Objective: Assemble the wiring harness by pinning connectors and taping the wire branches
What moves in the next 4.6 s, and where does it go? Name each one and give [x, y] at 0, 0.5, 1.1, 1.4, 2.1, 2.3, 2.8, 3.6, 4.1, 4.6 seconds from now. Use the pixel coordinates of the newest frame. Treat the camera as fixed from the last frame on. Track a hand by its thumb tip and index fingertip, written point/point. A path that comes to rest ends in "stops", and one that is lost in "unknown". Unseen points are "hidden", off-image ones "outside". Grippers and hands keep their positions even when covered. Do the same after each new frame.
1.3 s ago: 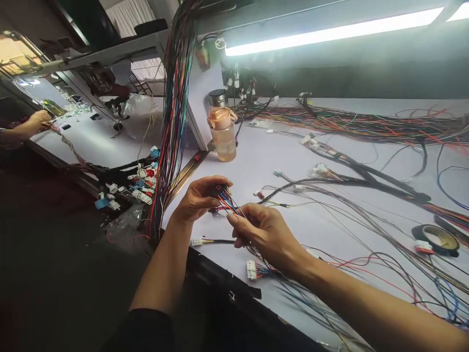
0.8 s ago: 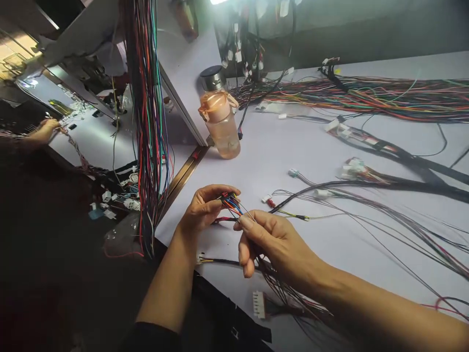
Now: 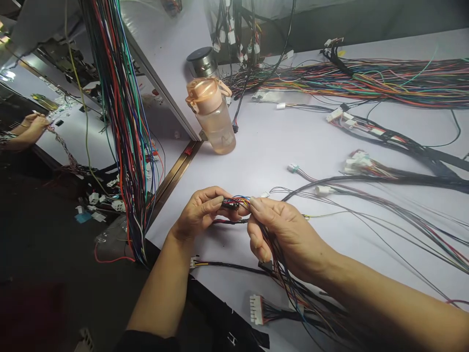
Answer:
multicolored wire bundle with black connector: [243, 204] [209, 268] [223, 247] [225, 238] [245, 220] [245, 220] [251, 226] [249, 230] [240, 225] [249, 226]
black taped harness branch with black connector: [311, 183] [311, 183] [293, 189] [293, 187] [290, 189] [289, 191] [286, 194] [286, 190] [286, 189] [292, 192]
yellow branched wire: hidden [317, 341] [310, 327] [303, 324] [316, 321] [316, 320] hidden hidden hidden outside
left hand: [222, 200]/[232, 201] [160, 212]/[179, 201] [184, 199]/[197, 194] [180, 192]/[194, 188] [193, 180]/[208, 179] [196, 177]/[212, 180] [205, 175]/[217, 182] [205, 175]/[217, 182] [198, 177]/[211, 177] [179, 171]/[191, 169]
right hand: [250, 198]/[245, 222] [237, 211]/[232, 209] [230, 201]/[235, 207] [230, 199]/[233, 206] [230, 200]/[235, 211] [231, 203]/[240, 217] [226, 202]/[246, 217] [231, 210]/[238, 217] [230, 209]/[234, 214] [243, 200]/[241, 191]

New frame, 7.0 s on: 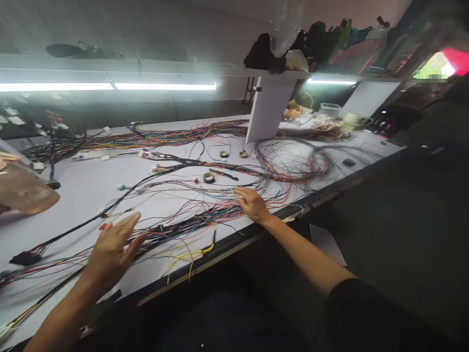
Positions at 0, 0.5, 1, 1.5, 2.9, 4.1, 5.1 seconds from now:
multicolored wire bundle with black connector: [147, 237] [162, 231] [161, 234] [149, 242] [134, 247] [118, 250] [127, 232]
left hand: [139, 239]/[136, 217] [153, 248]/[159, 224] [157, 246]/[161, 227] [161, 250]/[162, 230] [155, 270]/[161, 258] [53, 270]/[66, 256] unknown
right hand: [237, 198]/[230, 192] [233, 196]/[235, 196] [195, 219]/[187, 208] [204, 230]/[197, 219] [185, 249]/[179, 245] [168, 237]/[160, 229] [167, 218]/[166, 221]

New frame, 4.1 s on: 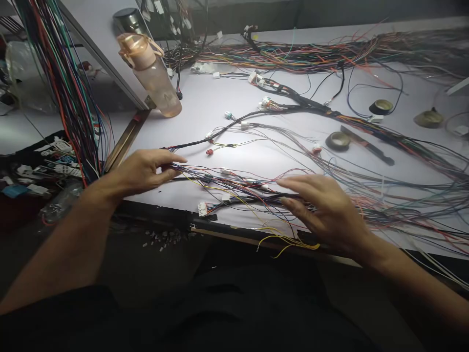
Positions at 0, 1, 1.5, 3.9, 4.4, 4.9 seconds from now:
multicolored wire bundle with black connector: [227, 182] [246, 171] [235, 180] hidden [258, 190] [275, 190]
yellow branched wire: [289, 242] [289, 242] [292, 236] [318, 252] [330, 255] [320, 253]
right hand: [284, 200]/[277, 184] [300, 178]/[289, 178] [323, 249]/[315, 237] [383, 284]/[376, 284] [409, 249]/[397, 245] [363, 238]/[353, 225]

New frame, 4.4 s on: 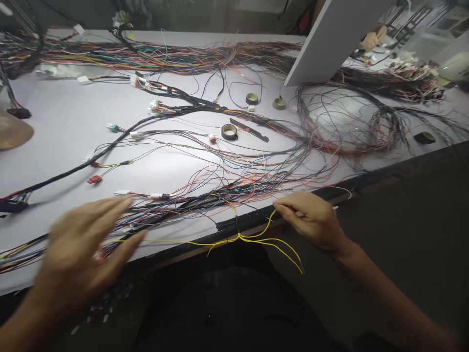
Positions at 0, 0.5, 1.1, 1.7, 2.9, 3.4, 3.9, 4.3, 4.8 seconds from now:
multicolored wire bundle with black connector: [158, 210] [185, 199] [192, 199] [191, 201] [197, 196] [198, 197] [200, 199] [202, 200] [195, 198]
right hand: [277, 208]/[272, 207] [259, 210]/[252, 203] [264, 210]/[257, 201] [277, 216]/[271, 204] [290, 210]/[285, 205] [286, 196]/[286, 192] [314, 196]/[309, 191] [297, 204]/[297, 204] [306, 222]/[307, 226]

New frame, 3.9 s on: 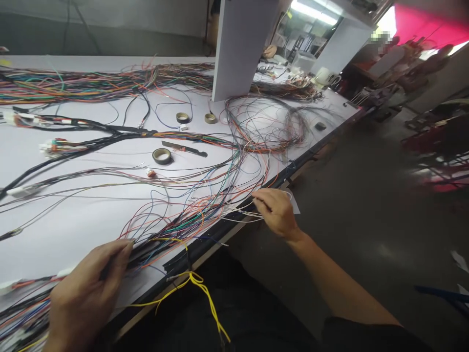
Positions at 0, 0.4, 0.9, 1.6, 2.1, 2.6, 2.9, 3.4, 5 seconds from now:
multicolored wire bundle with black connector: [134, 251] [134, 253] [127, 252] [129, 255] [132, 248] [144, 235] [145, 234] [144, 235] [70, 294]
thin blue wire: hidden hidden [226, 235] [224, 261] [214, 268] [242, 231] [246, 218] [244, 215] hidden
right hand: [254, 202]/[249, 198] [243, 214]/[244, 213] [245, 235]/[247, 238] [249, 270]/[256, 274] [279, 310]/[278, 307] [329, 211]/[329, 215] [294, 204]/[294, 215] [282, 210]/[290, 220] unknown

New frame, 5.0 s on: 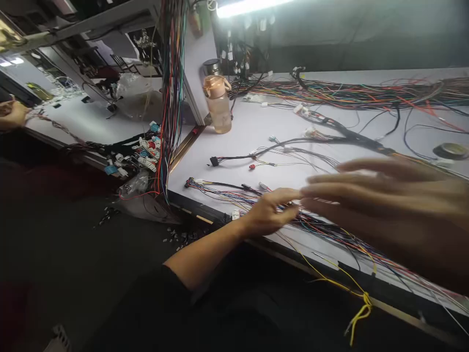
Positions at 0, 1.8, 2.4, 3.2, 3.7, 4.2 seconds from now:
yellow branched wire: [365, 298] [365, 298] [376, 304] [351, 283] [346, 282] [346, 285]
thin blue wire: hidden [226, 210] outside outside outside outside
left hand: [302, 213]/[319, 200] [248, 223]/[244, 224] outside [378, 303]/[391, 296] [383, 311]/[411, 329] [387, 322]/[421, 342]
right hand: [315, 215]/[290, 218] [409, 301]/[396, 279] outside unknown

